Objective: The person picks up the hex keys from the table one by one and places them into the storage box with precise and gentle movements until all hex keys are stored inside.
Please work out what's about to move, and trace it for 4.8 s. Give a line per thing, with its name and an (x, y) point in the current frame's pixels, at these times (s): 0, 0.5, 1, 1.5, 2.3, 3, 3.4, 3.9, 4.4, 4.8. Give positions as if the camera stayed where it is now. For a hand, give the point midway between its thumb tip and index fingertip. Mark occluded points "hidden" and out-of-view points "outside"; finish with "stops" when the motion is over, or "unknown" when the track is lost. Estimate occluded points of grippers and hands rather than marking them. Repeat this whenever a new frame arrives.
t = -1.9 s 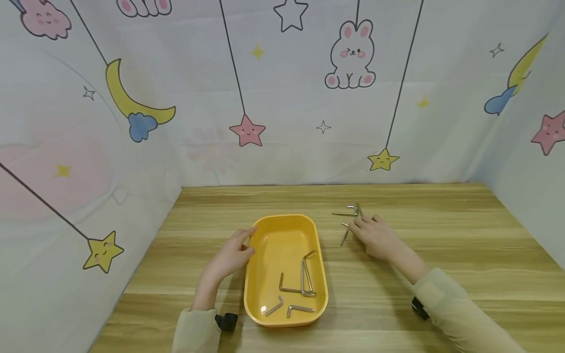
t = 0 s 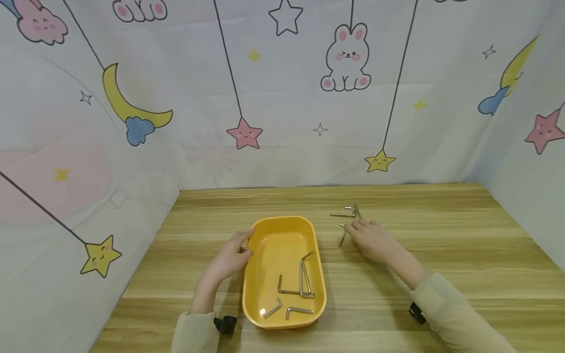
right hand: (347, 232) (344, 234) (342, 239) (337, 244) (327, 245) (320, 241) (316, 241) (311, 244) (301, 252) (290, 259)

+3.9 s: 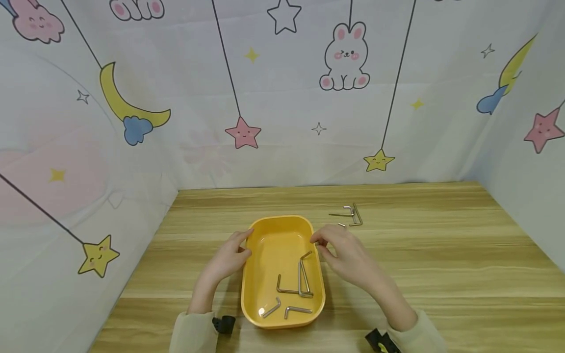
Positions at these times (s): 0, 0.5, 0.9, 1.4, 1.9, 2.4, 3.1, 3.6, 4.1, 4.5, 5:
short silver hex key: hidden hidden (296, 263) (291, 277) (289, 282) (286, 278) (277, 275) stops
right hand: (309, 244) (300, 252) (289, 259) (282, 271) (281, 275) (284, 267) (295, 258) (298, 255) (309, 247) (312, 242) (322, 237)

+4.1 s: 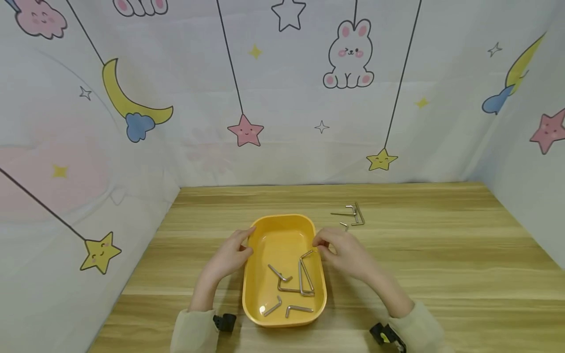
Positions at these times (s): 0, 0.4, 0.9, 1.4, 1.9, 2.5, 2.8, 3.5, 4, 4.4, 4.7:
medium silver hex key: (346, 227) (346, 227) (346, 227) (346, 227) (346, 227) hidden hidden (333, 244) stops
right hand: (310, 246) (314, 241) (324, 237) (329, 234) stops

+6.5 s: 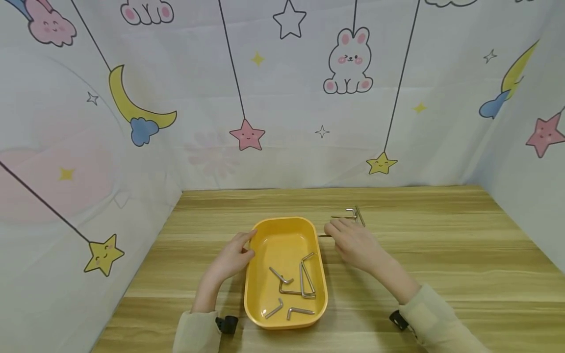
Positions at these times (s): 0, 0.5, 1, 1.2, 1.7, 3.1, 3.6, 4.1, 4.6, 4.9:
medium silver hex key: (326, 236) (317, 240) (307, 249) (303, 253) (297, 257) (282, 271) stops
right hand: (329, 235) (319, 239) (309, 248) (306, 250) (300, 253) (281, 264) (283, 262) (287, 260) (293, 259) (298, 255)

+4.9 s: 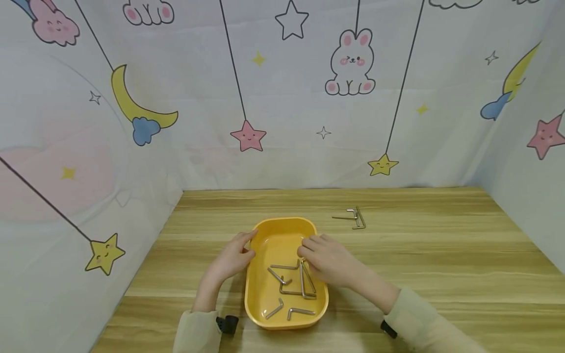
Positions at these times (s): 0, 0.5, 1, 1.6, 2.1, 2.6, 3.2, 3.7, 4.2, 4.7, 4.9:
right hand: (299, 256) (306, 251) (314, 249) (328, 244) (332, 238) (337, 228) (336, 217) stops

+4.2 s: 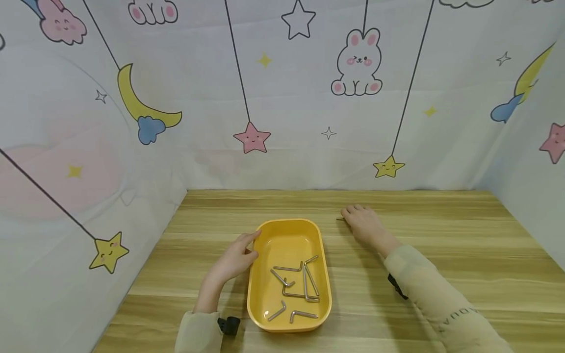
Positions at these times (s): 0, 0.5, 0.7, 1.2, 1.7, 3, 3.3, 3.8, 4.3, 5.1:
long thin hex key: (341, 219) (341, 219) (341, 219) (341, 220) (341, 222) (346, 220) (340, 221) (325, 226) (308, 235) (291, 252)
right hand: (339, 216) (338, 217) (338, 216) (340, 217) (340, 218) (343, 219) (337, 220) (323, 225) (308, 235) (293, 248)

